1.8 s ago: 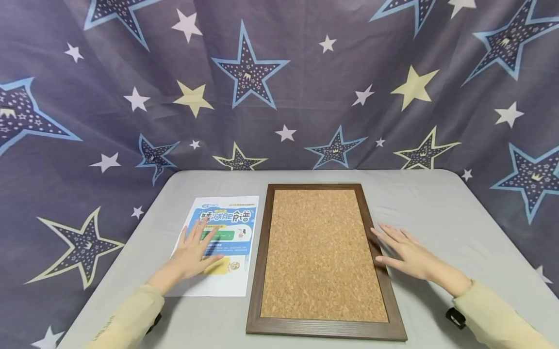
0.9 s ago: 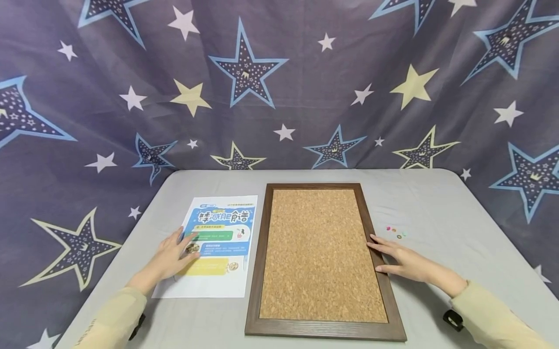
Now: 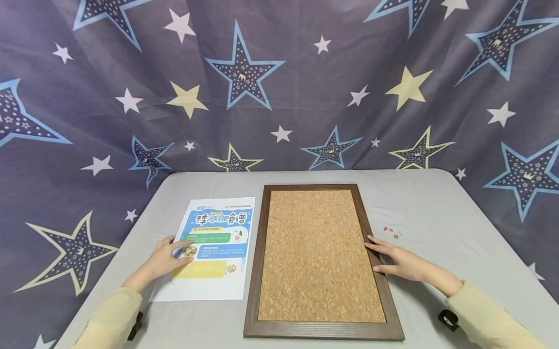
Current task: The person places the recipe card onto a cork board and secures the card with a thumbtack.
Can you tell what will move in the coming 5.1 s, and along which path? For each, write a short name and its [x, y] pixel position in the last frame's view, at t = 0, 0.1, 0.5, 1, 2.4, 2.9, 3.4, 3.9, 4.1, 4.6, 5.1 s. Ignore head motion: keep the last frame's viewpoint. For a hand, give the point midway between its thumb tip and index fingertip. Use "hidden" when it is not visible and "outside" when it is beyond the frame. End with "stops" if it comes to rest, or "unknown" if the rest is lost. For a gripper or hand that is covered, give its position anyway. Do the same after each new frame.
colorful printed recipe sheet: [211, 245] [211, 246] [210, 245] [209, 245] [248, 235] [272, 236] [292, 237] [309, 243] [312, 245] [316, 249] [318, 249]
left hand: [188, 250] [188, 249] [184, 249] [169, 247] [205, 240] [229, 239] [248, 241] [265, 244] [268, 245] [271, 248] [273, 250]

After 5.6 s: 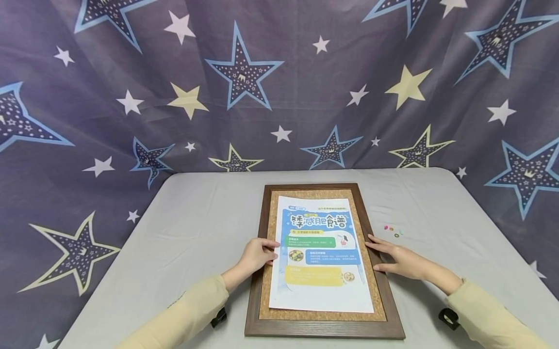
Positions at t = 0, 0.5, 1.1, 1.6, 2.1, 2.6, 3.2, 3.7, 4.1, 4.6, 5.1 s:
light blue thumbtack: [402, 233] [402, 233] [402, 233] [402, 233] [402, 233] [401, 233] [402, 234] [383, 220] [364, 216] [342, 210] [316, 207]

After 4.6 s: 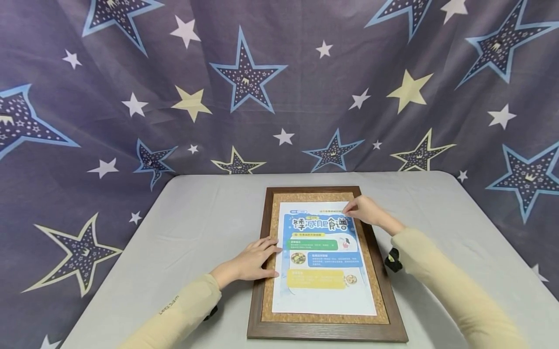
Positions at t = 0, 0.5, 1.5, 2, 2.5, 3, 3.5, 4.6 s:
light blue thumbtack: [344, 212] [319, 209] [287, 209] stops
right hand: [339, 213] [314, 209] [281, 209] stops

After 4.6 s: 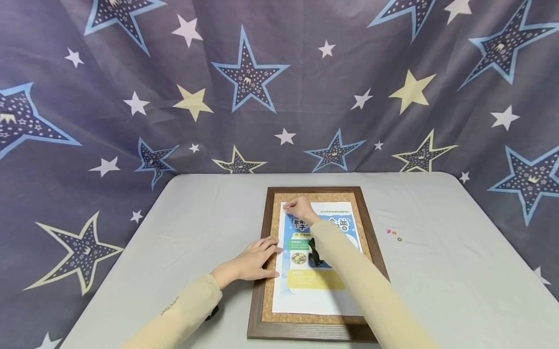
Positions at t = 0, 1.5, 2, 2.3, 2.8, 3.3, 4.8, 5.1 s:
right hand: [278, 208] [335, 209] [364, 212] [372, 217] [379, 224] [381, 228] stops

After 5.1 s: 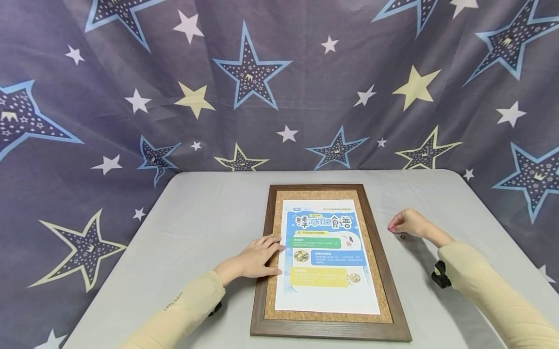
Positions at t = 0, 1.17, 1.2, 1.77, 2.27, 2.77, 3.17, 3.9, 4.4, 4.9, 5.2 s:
pink thumbtack: [390, 230] [378, 216] [377, 216] [367, 211] [359, 209] [355, 209] stops
right hand: [383, 229] [371, 215] [370, 215] [362, 211] [354, 209] [349, 209] stops

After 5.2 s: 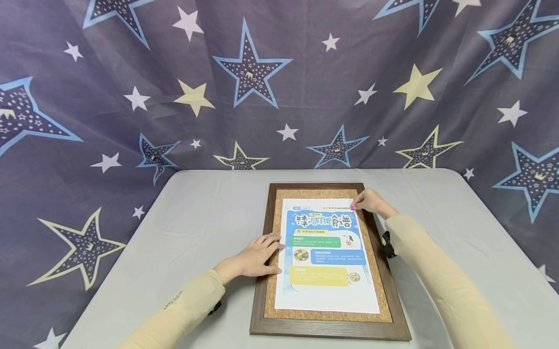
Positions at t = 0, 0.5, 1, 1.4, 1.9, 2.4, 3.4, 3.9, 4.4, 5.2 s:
right hand: [346, 207] [346, 207] [344, 207] [348, 208] [360, 214] [373, 218] [387, 227] stops

